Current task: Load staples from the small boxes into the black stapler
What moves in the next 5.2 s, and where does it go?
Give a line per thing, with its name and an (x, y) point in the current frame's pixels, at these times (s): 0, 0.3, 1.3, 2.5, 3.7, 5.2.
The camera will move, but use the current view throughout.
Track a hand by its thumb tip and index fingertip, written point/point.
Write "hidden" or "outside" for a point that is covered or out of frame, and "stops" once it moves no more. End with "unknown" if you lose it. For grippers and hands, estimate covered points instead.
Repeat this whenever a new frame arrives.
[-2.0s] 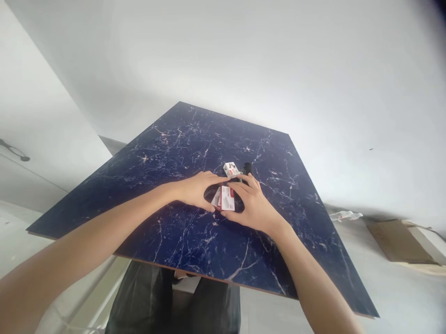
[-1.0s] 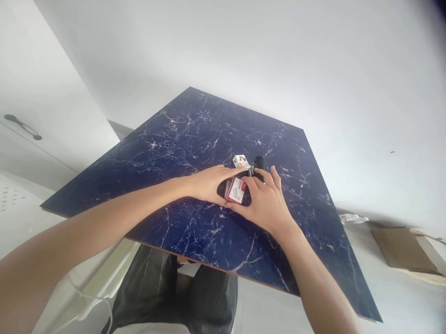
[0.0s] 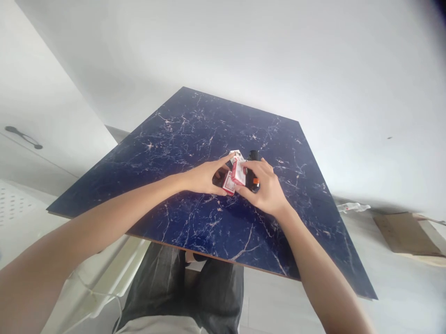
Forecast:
black stapler with orange button: (254, 171) (254, 171) (254, 171) (254, 169) (283, 158) (323, 167)
small red and white staple box: (239, 172) (243, 166) (231, 180) (248, 171) (282, 165) (310, 170)
small red and white staple box: (229, 183) (228, 172) (227, 189) (246, 181) (276, 174) (306, 177)
white carton with stapler picture: (236, 156) (236, 156) (236, 156) (242, 153) (276, 153) (304, 159)
left hand: (228, 193)/(237, 151) (230, 185)/(238, 149) (225, 194)/(237, 158) (241, 185)/(249, 156) (271, 181)/(275, 148) (226, 144)/(213, 150)
right hand: (237, 184)/(240, 164) (240, 178)/(246, 160) (231, 190)/(228, 174) (255, 165)/(254, 169) (290, 159)/(284, 162) (234, 153)/(239, 162)

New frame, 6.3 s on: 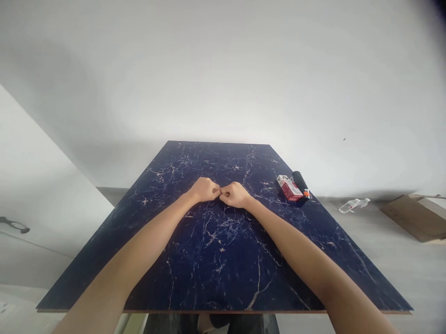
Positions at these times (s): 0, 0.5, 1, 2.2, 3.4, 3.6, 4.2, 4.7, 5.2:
black stapler with orange button: (301, 185) (301, 185) (301, 185) (301, 185) (226, 180) (185, 181) (173, 183) stops
small red and white staple box: (293, 189) (293, 189) (293, 189) (293, 189) (221, 188) (176, 188) (161, 188) (160, 188) (154, 181)
small red and white staple box: (292, 197) (292, 197) (292, 197) (292, 197) (221, 197) (175, 197) hidden hidden (161, 191)
white carton with stapler picture: (283, 181) (283, 181) (283, 181) (283, 181) (218, 179) (180, 178) (168, 178) stops
left hand: (219, 190)/(209, 196) (217, 189)/(208, 194) (216, 188)/(208, 193) (220, 184)/(209, 194) (165, 184)/(167, 188) (163, 184)/(165, 183) (167, 195)/(161, 173) (166, 193)/(163, 176) (156, 189)/(157, 176)
right hand: (224, 195)/(231, 197) (221, 195)/(226, 198) (219, 195)/(224, 198) (227, 185)/(222, 185) (226, 183)/(229, 186) (180, 183)/(188, 185) (185, 166)/(180, 170) (184, 175)/(182, 179) (190, 177)/(180, 173)

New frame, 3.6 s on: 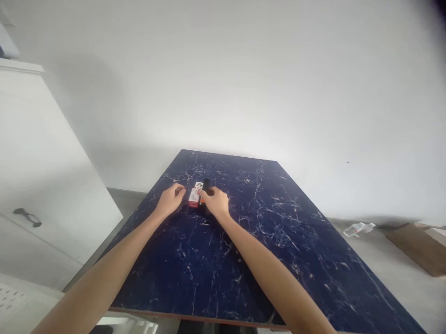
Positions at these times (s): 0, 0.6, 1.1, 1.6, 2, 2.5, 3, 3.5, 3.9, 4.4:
black stapler with orange button: (206, 189) (194, 190) (194, 190) (194, 192) (193, 192) (197, 189) stops
small red and white staple box: (194, 196) (180, 194) (180, 194) (177, 187) (175, 181) (178, 183) (205, 197) (208, 203) (212, 209) (213, 209)
small red and white staple box: (194, 204) hidden hidden (181, 197) stops
white carton with stapler picture: (199, 186) (186, 185) stops
left hand: (183, 190)/(184, 190) (186, 202)/(181, 180) (186, 200)/(183, 183) (179, 195)/(178, 182) (175, 187)/(171, 176) (176, 184)/(179, 178) (198, 198)/(203, 191) (200, 204)/(205, 199) (206, 208)/(211, 204) (206, 207)/(212, 204)
right hand: (200, 192)/(206, 194) (203, 175)/(197, 178) (201, 184)/(199, 187) (206, 186)/(197, 181) (205, 186)/(196, 184) (212, 177)/(210, 175) (224, 198)/(222, 196) (228, 199)/(227, 198) (224, 204)/(226, 199) (229, 203)/(222, 202)

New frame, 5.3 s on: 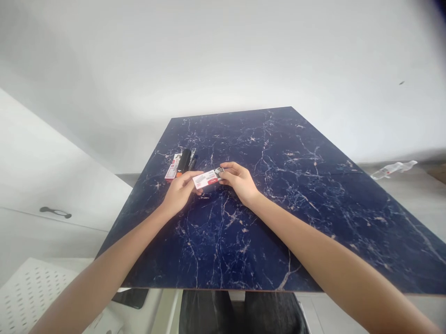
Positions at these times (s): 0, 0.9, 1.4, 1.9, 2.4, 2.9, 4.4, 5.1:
black stapler with orange button: (185, 161) (185, 161) (185, 161) (185, 161) (185, 161) (185, 161) (185, 161) (206, 172)
small red and white staple box: (206, 179) (205, 177) (208, 174) (209, 176) (209, 176) (205, 174) (194, 176) (227, 207)
small red and white staple box: (171, 173) (171, 173) (171, 173) (171, 173) (171, 173) (171, 173) (168, 175) (152, 174)
left hand: (197, 179)/(203, 174) (197, 179)/(201, 171) (202, 184)/(204, 169) (202, 184)/(204, 172) (202, 184)/(204, 173) (198, 181)/(199, 169) (163, 167)/(162, 164) (207, 185)/(212, 178)
right hand: (218, 173)/(219, 168) (222, 169)/(219, 165) (220, 169)/(216, 162) (219, 168)/(218, 171) (220, 168)/(219, 172) (214, 174)/(210, 173) (198, 170)/(199, 165) (231, 154)/(223, 155)

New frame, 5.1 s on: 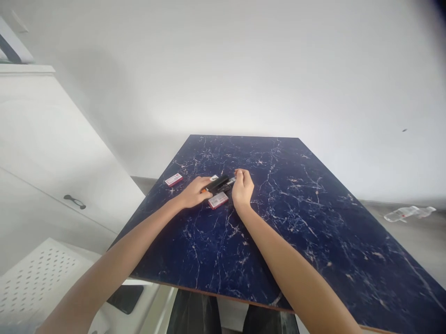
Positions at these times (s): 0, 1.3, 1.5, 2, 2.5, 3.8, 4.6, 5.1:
black stapler with orange button: (218, 185) (241, 201) (252, 192) (250, 193) (250, 192) (253, 187) stops
small red and white staple box: (218, 199) (218, 199) (218, 199) (218, 199) (218, 199) (244, 198) (243, 200) (235, 194)
small red and white staple box: (174, 179) (223, 193) (223, 197) hidden hidden (225, 199) stops
left hand: (217, 196)/(222, 190) (221, 181)/(226, 184) (222, 185)/(225, 182) (230, 195)/(236, 189) (229, 193)/(233, 190) (235, 200)/(241, 189) (235, 197)/(238, 193) (226, 190)/(229, 187)
right hand: (242, 172)/(235, 172) (241, 205)/(247, 195) (255, 197)/(260, 192) (255, 200)/(253, 186) (255, 201)/(253, 188) (250, 203)/(249, 193) (250, 203)/(245, 195) (255, 197)/(253, 190)

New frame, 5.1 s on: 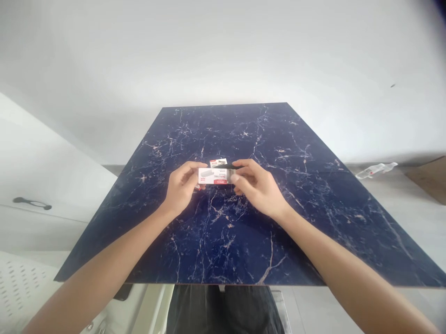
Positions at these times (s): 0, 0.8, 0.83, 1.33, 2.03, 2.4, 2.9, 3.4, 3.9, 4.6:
small red and white staple box: (213, 176) (208, 174) (207, 174) (206, 172) (226, 174) (226, 179) (230, 202) stops
left hand: (201, 174)/(205, 170) (197, 171)/(197, 164) (197, 171)/(197, 164) (198, 171)/(199, 165) (218, 191)/(212, 161) (218, 194)/(217, 170) (225, 201)/(226, 186) (210, 180)/(214, 171) (206, 177)/(209, 168) (205, 177)/(209, 168)
right hand: (235, 179)/(233, 170) (235, 179)/(231, 178) (236, 177)/(232, 176) (251, 164)/(247, 172) (243, 165)/(244, 182) (241, 171)/(244, 188) (259, 161)/(253, 160) (262, 165)/(256, 161) (248, 175)/(241, 175) (261, 171)/(257, 164)

